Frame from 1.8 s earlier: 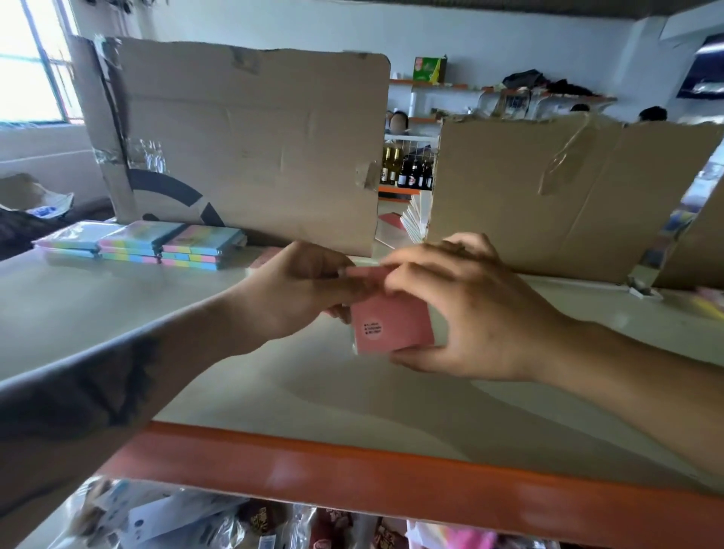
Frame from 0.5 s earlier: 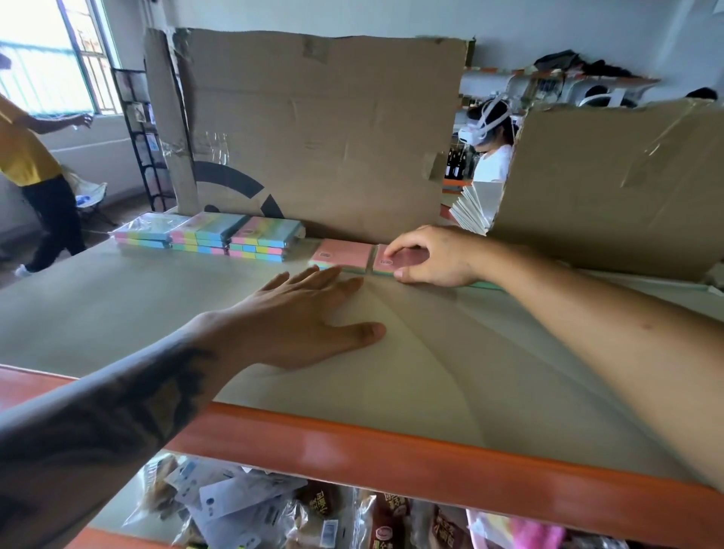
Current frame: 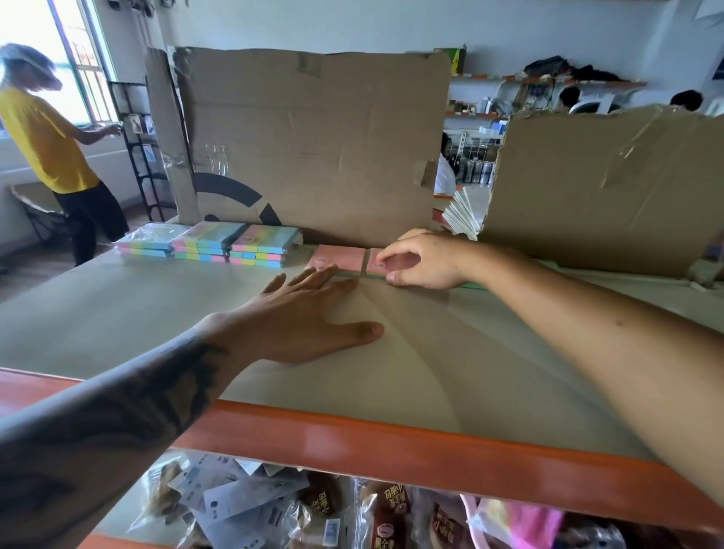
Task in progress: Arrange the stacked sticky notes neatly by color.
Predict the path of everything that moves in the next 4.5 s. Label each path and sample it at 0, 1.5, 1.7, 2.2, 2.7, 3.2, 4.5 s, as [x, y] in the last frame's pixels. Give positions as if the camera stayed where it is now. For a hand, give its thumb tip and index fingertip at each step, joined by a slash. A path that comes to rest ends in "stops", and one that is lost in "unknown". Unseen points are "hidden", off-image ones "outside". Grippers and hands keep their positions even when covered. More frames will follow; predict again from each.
left hand: [378, 327]/[356, 275] [547, 328]/[492, 279] [547, 329]/[490, 278] [546, 327]/[494, 275] [546, 319]/[496, 257] [413, 310]/[368, 252] [527, 323]/[477, 271]
right hand: [386, 275]/[373, 256] [551, 289]/[531, 274] [553, 290]/[532, 276] [559, 289]/[539, 277] [545, 278]/[533, 248] [394, 287]/[407, 288] [529, 289]/[513, 264]

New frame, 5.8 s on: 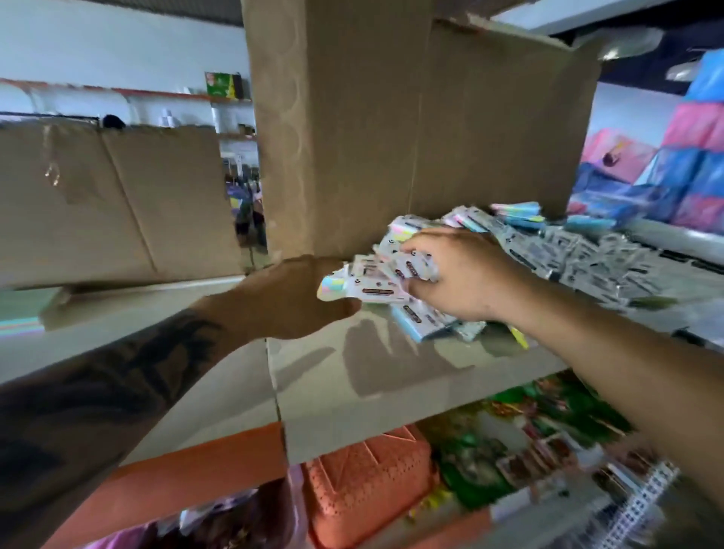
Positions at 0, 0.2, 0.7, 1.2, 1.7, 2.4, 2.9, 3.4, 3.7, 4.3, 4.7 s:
pink-green-blue-yellow striped sticky note pack: hidden hidden [461, 220] [443, 215] [241, 293] outside outside outside outside outside outside
pink-yellow-green-blue striped sticky note pack: [409, 226] [409, 226] [426, 224] [401, 218] [142, 312] outside outside outside stops
left hand: [361, 301]/[356, 282] [430, 268]/[400, 238] [454, 229]/[425, 215] [435, 232]/[400, 200] [142, 348]/[125, 289] outside outside outside outside outside outside
right hand: [401, 281]/[399, 249] [455, 250]/[455, 225] [463, 228]/[472, 215] [438, 230]/[445, 209] [222, 334]/[223, 293] outside outside outside outside outside outside

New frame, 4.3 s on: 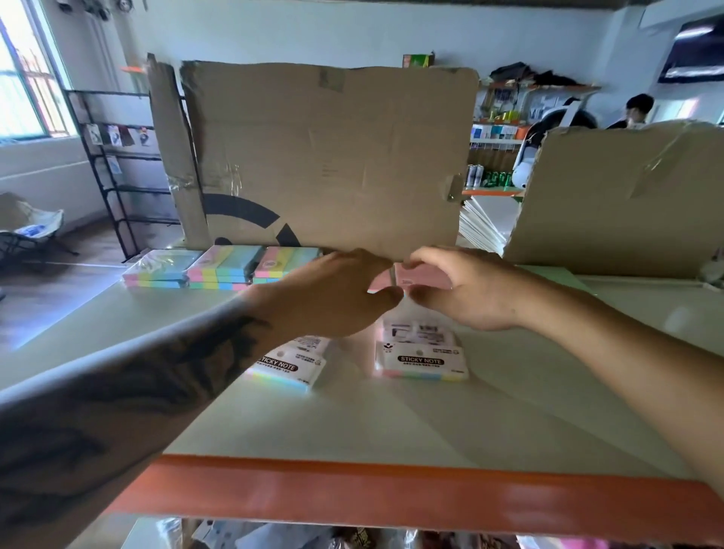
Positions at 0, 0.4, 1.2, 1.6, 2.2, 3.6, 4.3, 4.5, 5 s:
pink-green-blue-yellow striped sticky note pack: [420, 351] [416, 346] [377, 308] [265, 311] [146, 358] [156, 326] [172, 260] stops
pink-yellow-green-blue striped sticky note pack: [291, 359] [291, 359] [291, 359] [291, 359] [285, 343] [268, 347] [256, 355] [253, 356] [248, 354]
left hand: [402, 289]/[407, 263] [378, 382]/[390, 315] [360, 312]/[354, 287] [235, 372]/[266, 264] [152, 388]/[174, 315] [158, 363]/[187, 296] [171, 281]/[189, 247] [172, 278]/[192, 251] [178, 286]/[197, 255]
right hand: [401, 288]/[398, 272] [408, 377]/[401, 344] [384, 356]/[384, 285] [257, 364]/[273, 287] [248, 370]/[264, 342] [246, 391]/[245, 337] [240, 391]/[243, 341] [239, 391]/[242, 341] [240, 384]/[235, 338]

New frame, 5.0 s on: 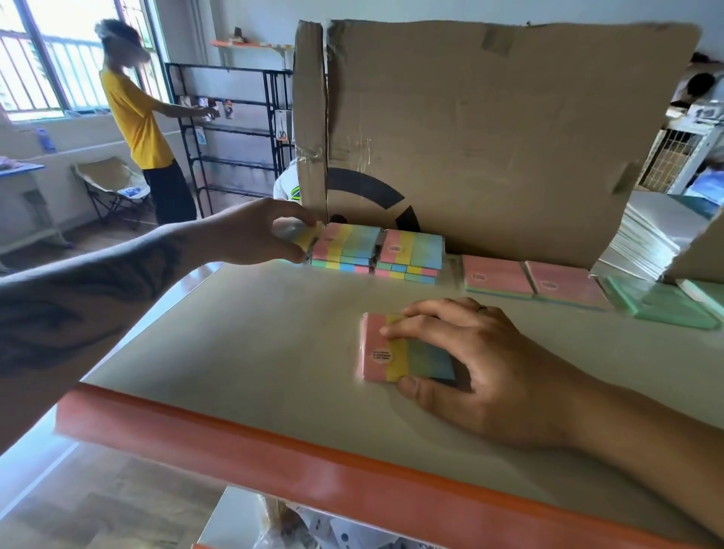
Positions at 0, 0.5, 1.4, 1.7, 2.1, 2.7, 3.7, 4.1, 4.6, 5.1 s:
pink-yellow-green-blue striped sticky note pack: [407, 349] [413, 344] [409, 241] [408, 242] [418, 240] stops
yellow-green-blue-pink striped sticky note pack: hidden hidden hidden hidden hidden hidden outside outside outside [632, 396]
left hand: [308, 262]/[320, 231] [348, 333]/[349, 270] [340, 336]/[345, 286] [342, 331]/[345, 273] [543, 356]/[501, 273] outside outside outside outside [629, 425]/[583, 310]
right hand: [403, 381]/[380, 326] [410, 379]/[392, 325] [404, 255]/[399, 239] [403, 254]/[401, 235] [552, 344]/[524, 297] outside outside outside unknown

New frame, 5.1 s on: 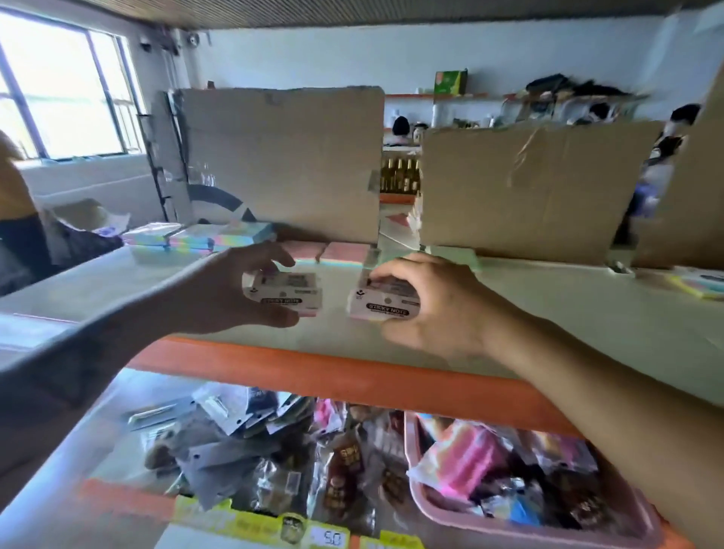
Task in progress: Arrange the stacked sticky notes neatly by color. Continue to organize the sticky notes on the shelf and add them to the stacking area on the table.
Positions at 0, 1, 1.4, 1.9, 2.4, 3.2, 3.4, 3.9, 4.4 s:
pink-yellow-green-blue striped sticky note pack: [385, 297] [272, 271] [268, 278] [293, 285] stops
yellow-green-blue-pink striped sticky note pack: [283, 292] [217, 291] [217, 291] [204, 288] [219, 264] [222, 262] [218, 273] [142, 241] [186, 222]
left hand: [302, 316]/[300, 257] [261, 271]/[257, 278] [252, 267]/[259, 277] [206, 319]/[229, 272] [221, 268]/[229, 268] [219, 275]/[222, 239] [213, 316]/[223, 230] [148, 271]/[165, 220] [185, 237]/[201, 209]
right hand: [375, 328]/[363, 278] [284, 248]/[298, 264] [264, 316]/[261, 252] [278, 313]/[278, 281] [248, 272]/[255, 261] [240, 302]/[262, 233] [234, 314]/[257, 248] [161, 292]/[205, 241] [152, 300]/[187, 265]

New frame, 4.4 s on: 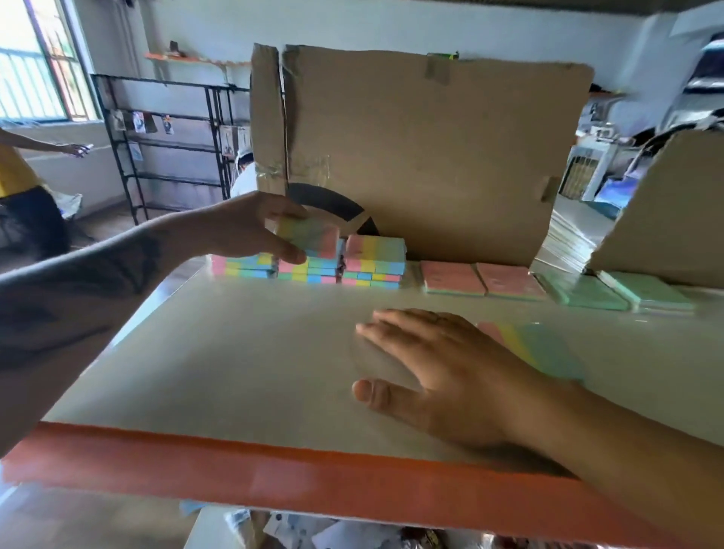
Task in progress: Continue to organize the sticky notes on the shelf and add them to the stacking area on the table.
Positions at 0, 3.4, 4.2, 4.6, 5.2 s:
pink-yellow-green-blue striped sticky note pack: [532, 349] hidden hidden [252, 241] [251, 244]
right hand: [358, 383]/[355, 311] [353, 408]/[342, 323] stops

